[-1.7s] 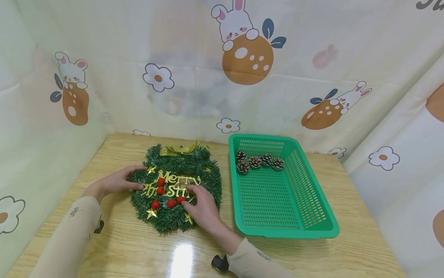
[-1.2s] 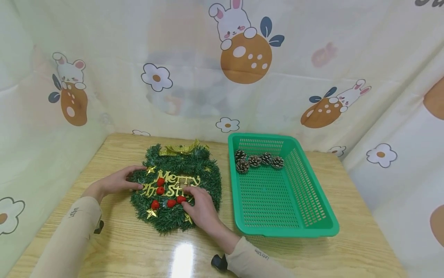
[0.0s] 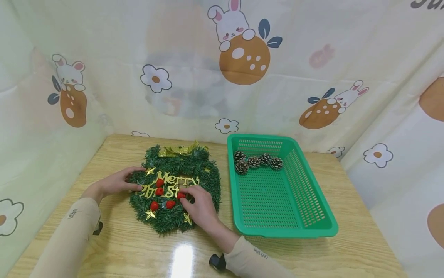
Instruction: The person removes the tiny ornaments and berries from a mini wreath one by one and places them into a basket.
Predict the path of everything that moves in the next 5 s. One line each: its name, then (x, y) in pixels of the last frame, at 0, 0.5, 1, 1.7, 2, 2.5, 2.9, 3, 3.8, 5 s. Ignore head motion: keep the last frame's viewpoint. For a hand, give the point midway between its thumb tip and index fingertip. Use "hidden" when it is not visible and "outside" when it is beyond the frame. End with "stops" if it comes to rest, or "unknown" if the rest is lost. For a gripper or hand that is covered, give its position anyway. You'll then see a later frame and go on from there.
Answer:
small red berry: (181, 195) (180, 180) (190, 153) (227, 135) (243, 134) (256, 142) (258, 148) (258, 150) hidden hidden
right hand: (189, 191) (187, 178) (197, 153) (234, 135) (249, 134) (262, 142) (264, 149) (264, 150) (264, 153) (246, 136)

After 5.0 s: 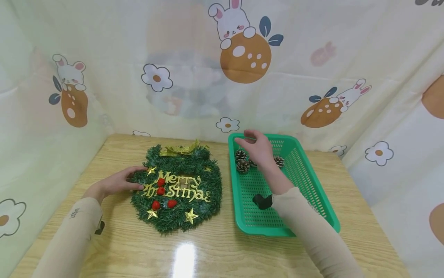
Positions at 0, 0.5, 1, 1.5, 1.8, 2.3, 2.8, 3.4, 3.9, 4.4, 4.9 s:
small red berry: (172, 204) (172, 204) (172, 204) (172, 204) (172, 204) (172, 204) (172, 204) (171, 204) (171, 204) (173, 197) (170, 181)
right hand: (247, 135) (228, 139) (204, 157) (189, 176) (184, 188) (181, 194) (180, 197) (180, 200) (179, 202) (179, 196) (178, 180)

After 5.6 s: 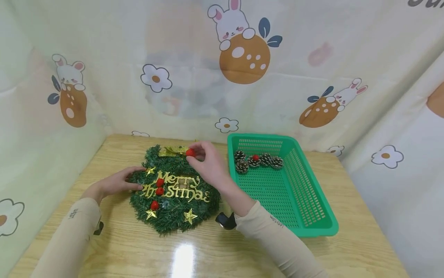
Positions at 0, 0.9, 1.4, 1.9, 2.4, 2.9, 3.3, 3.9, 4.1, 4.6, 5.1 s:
small red berry: (191, 153) (236, 137) (251, 141) (265, 146) (266, 149) (265, 152) (255, 157) stops
right hand: (197, 153) (241, 136) (258, 140) (270, 144) (273, 148) (275, 148) (275, 147) (270, 143) (266, 139) (251, 132) (229, 134)

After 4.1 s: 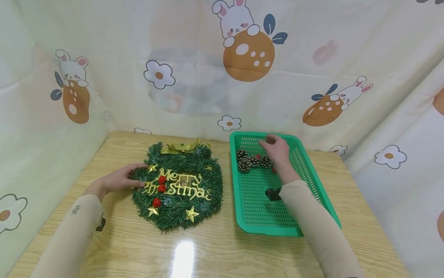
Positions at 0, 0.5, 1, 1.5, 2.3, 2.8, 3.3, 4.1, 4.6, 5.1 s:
right hand: (268, 138) (253, 130) (232, 132) (210, 142) (188, 160) (180, 171) (172, 184) (168, 195) (166, 198) (165, 199)

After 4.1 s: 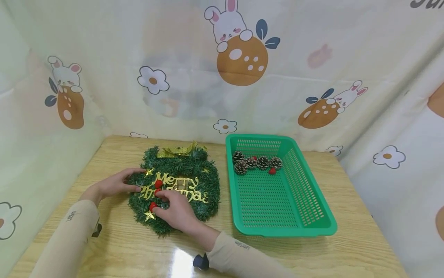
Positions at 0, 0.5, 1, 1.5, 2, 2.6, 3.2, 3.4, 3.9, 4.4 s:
small red berry: (153, 207) (153, 207) (153, 207) (153, 207) (157, 203) (169, 179) (193, 147) (208, 133) (247, 122) (260, 134)
right hand: (164, 199) (162, 202) (161, 203) (160, 203) (164, 200) (174, 178) (198, 145) (213, 133) (251, 121) (264, 133)

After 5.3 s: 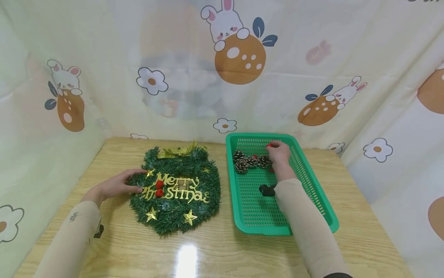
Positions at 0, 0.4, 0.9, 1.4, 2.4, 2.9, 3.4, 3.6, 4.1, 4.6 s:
small red berry: (269, 145) hidden hidden hidden hidden hidden (269, 158) stops
right hand: (275, 144) (275, 147) (276, 149) (276, 150) (260, 126) (231, 122) (205, 131) (197, 137) (181, 154) (170, 172)

